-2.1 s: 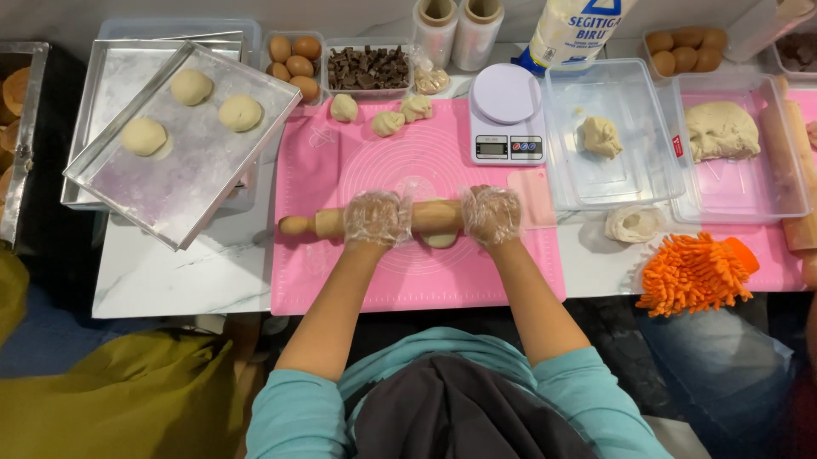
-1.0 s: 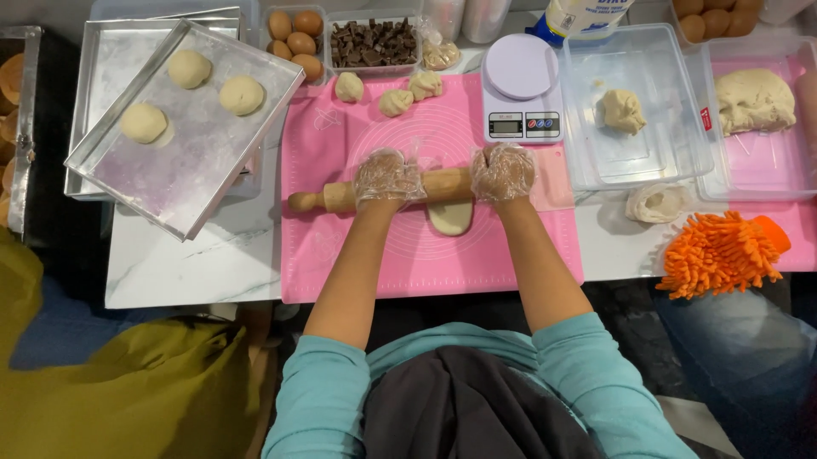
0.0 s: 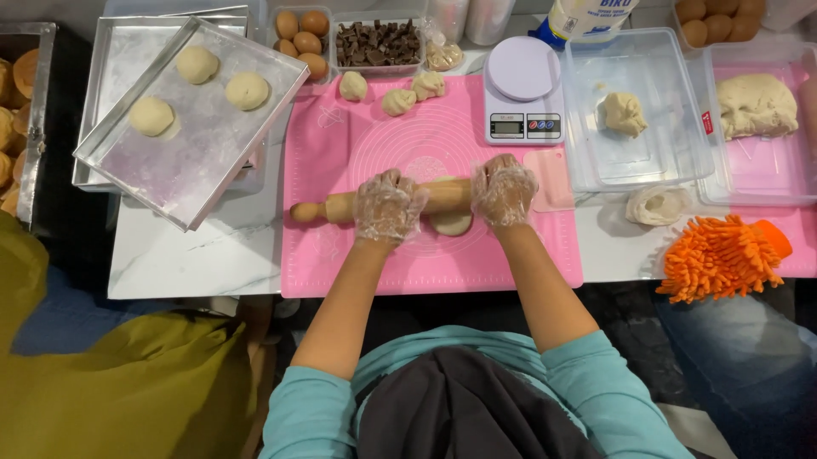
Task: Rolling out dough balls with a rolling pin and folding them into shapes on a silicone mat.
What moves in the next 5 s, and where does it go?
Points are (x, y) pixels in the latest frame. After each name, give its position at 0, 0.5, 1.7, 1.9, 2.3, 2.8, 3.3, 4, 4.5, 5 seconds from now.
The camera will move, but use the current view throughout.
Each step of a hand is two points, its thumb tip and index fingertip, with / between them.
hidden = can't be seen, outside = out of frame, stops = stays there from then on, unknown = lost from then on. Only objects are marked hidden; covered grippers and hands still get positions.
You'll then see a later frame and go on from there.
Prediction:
wooden rolling pin: (412, 200) (411, 195) (376, 201) (376, 200) (378, 202) (411, 205) (415, 219) (413, 212) (415, 208) (422, 228)
left hand: (420, 198)/(405, 190) (415, 187)/(403, 185) (383, 210)/(362, 192) (386, 210)/(363, 192) (389, 211)/(365, 191) (411, 227)/(402, 196) (416, 265)/(405, 200) (418, 208)/(401, 204) (408, 202)/(397, 193) (429, 238)/(413, 205)
right hand: (477, 174)/(489, 177) (474, 176)/(484, 183) (445, 201)/(447, 194) (439, 197)/(444, 196) (451, 219)/(441, 197) (470, 169)/(479, 167) (476, 213)/(484, 190) (484, 191)/(492, 191) (481, 192)/(492, 195) (485, 242)/(500, 219)

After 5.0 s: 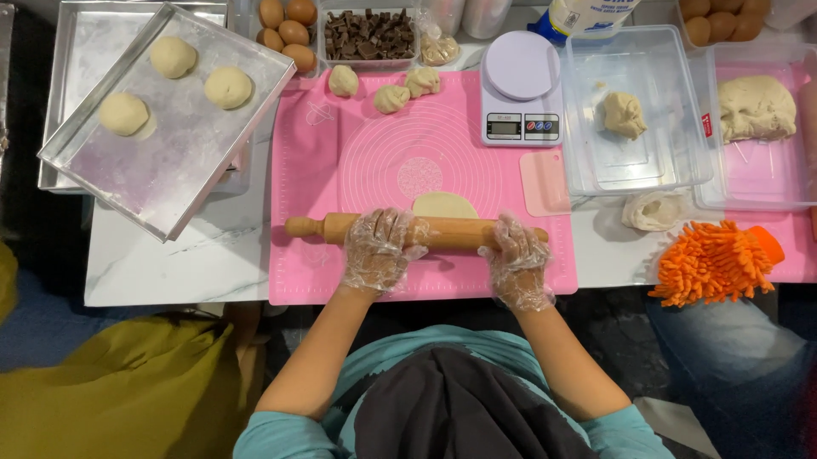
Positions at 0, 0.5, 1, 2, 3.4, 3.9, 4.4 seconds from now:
wooden rolling pin: (416, 232) (411, 212) (412, 209) (367, 191) (389, 202) (414, 215) (418, 235)
left hand: (423, 243)/(407, 209) (410, 200)/(395, 199) (408, 201)/(396, 199) (381, 203)/(350, 186) (401, 225)/(375, 198) (407, 248)/(390, 207) (422, 256)/(404, 219)
right hand: (480, 246)/(496, 223) (477, 187)/(484, 183) (479, 189)/(490, 192) (449, 216)/(451, 192) (492, 177)/(490, 161) (470, 191)/(478, 183) (475, 239)/(490, 223)

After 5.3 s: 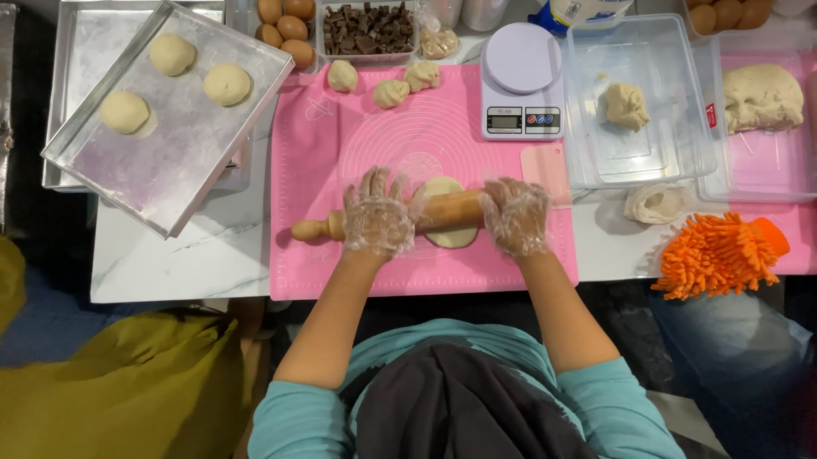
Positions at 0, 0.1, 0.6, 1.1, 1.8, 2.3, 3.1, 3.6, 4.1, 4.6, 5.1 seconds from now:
wooden rolling pin: (419, 214) (422, 224) (419, 218) (362, 189) (361, 189) (363, 192) (407, 199) (412, 227) (414, 201) (413, 205) (406, 208)
flattened dough piece: (446, 213) (446, 213) (446, 213) (444, 212) (470, 211) (441, 207) stops
left hand: (422, 206)/(401, 179) (430, 229)/(403, 195) (409, 242)/(388, 207) (375, 206)/(349, 187) (368, 204)/(336, 187) (368, 202)/(343, 189) (412, 212)/(390, 186) (404, 255)/(393, 210) (398, 186)/(379, 159) (401, 208)/(387, 184) (400, 236)/(372, 195)
right hand: (473, 206)/(486, 187) (477, 223)/(489, 201) (535, 216)/(544, 204) (452, 203)/(461, 184) (493, 189)/(476, 184) (416, 246)/(419, 211) (470, 175)/(476, 153) (474, 234)/(484, 204) (481, 177)/(487, 172) (473, 190)/(483, 181) (500, 188)/(503, 181)

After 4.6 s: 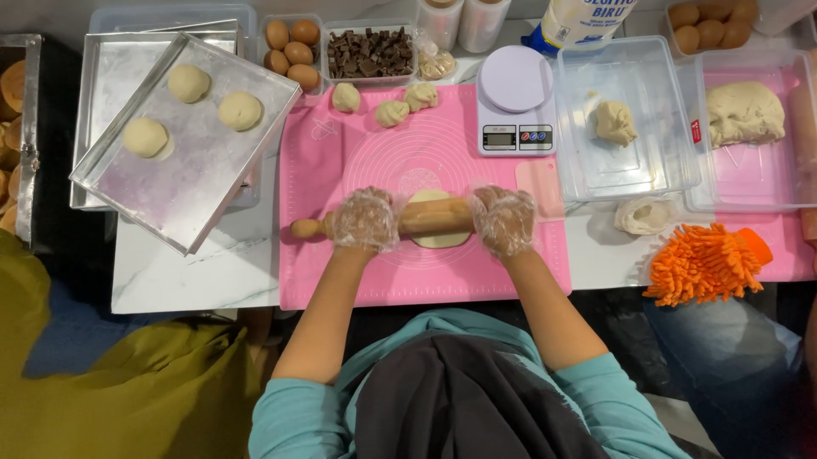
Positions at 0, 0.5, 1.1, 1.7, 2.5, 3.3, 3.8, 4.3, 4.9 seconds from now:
wooden rolling pin: (412, 218) (405, 225) (354, 203) (355, 206) (418, 213) (415, 220) (400, 244) (430, 244) (421, 209)
left hand: (402, 221)/(387, 199) (400, 251)/(374, 212) (365, 227)/(339, 202) (363, 235)/(339, 206) (425, 223)/(419, 193) (399, 203)/(396, 181) (394, 251)/(388, 217) (433, 268)/(405, 240) (390, 179)/(373, 159)
right hand: (469, 204)/(479, 195) (494, 203)/(497, 197) (446, 222)/(452, 215) (456, 238)/(455, 209) (459, 224)/(480, 204) (451, 267)/(460, 234) (457, 272)/(453, 243) (466, 251)/(476, 204) (443, 156)/(460, 110)

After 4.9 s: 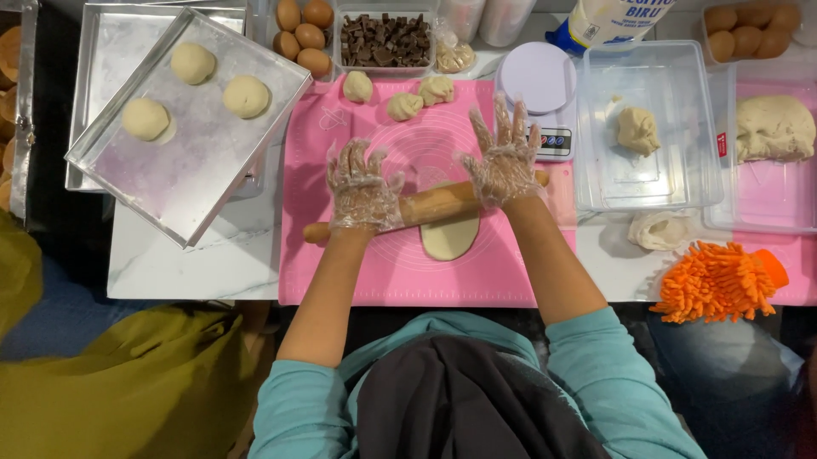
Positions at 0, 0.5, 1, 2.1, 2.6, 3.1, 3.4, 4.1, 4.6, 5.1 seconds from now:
wooden rolling pin: (428, 207) (424, 201) (430, 233) (431, 217) (432, 200) (432, 189) (428, 188) (410, 158) (370, 176) (372, 182)
flattened dough piece: (449, 224) (449, 224) (449, 224) (449, 224) (444, 204) (453, 225) (452, 225) (434, 222) (443, 208) (455, 220)
left hand: (397, 173)/(380, 151) (392, 168)/(379, 158) (414, 218)/(396, 192) (402, 238)/(397, 207) (415, 207)/(405, 195) (405, 220)/(406, 172) (422, 215)/(415, 171) (413, 193)/(390, 162) (377, 203)/(353, 180) (378, 199)/(373, 194)
right hand: (454, 153)/(475, 105) (450, 142)/(460, 106) (468, 227)/(482, 191) (475, 218)/(484, 185) (485, 187)/(507, 182) (440, 252)/(444, 248) (436, 257)/(439, 243) (454, 231)/(454, 222) (476, 185)/(478, 177) (480, 219)/(486, 204)

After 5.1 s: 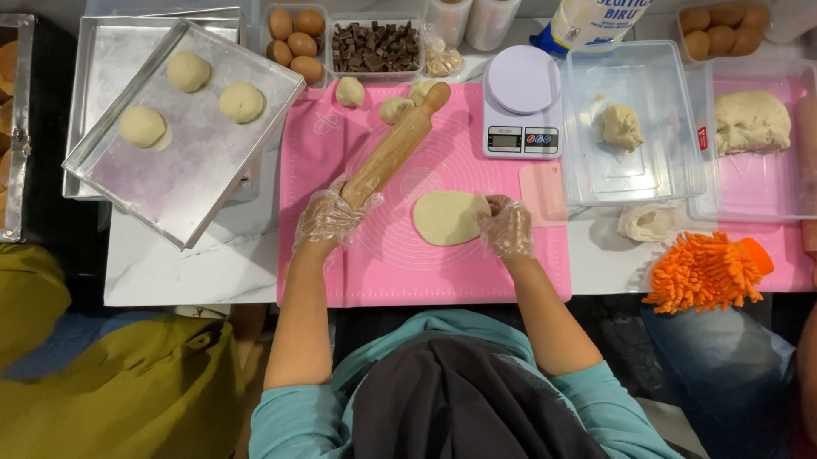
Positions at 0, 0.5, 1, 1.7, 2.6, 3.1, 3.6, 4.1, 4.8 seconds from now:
left hand: (376, 194)/(370, 191) (392, 217)/(365, 197) stops
right hand: (474, 216)/(480, 202) (485, 217)/(479, 198) (443, 246)/(456, 202) (384, 263)/(403, 211) (470, 224)/(467, 225) (452, 249)/(459, 237) (448, 232)/(461, 237) (452, 251)/(458, 233) (439, 227)/(441, 224)

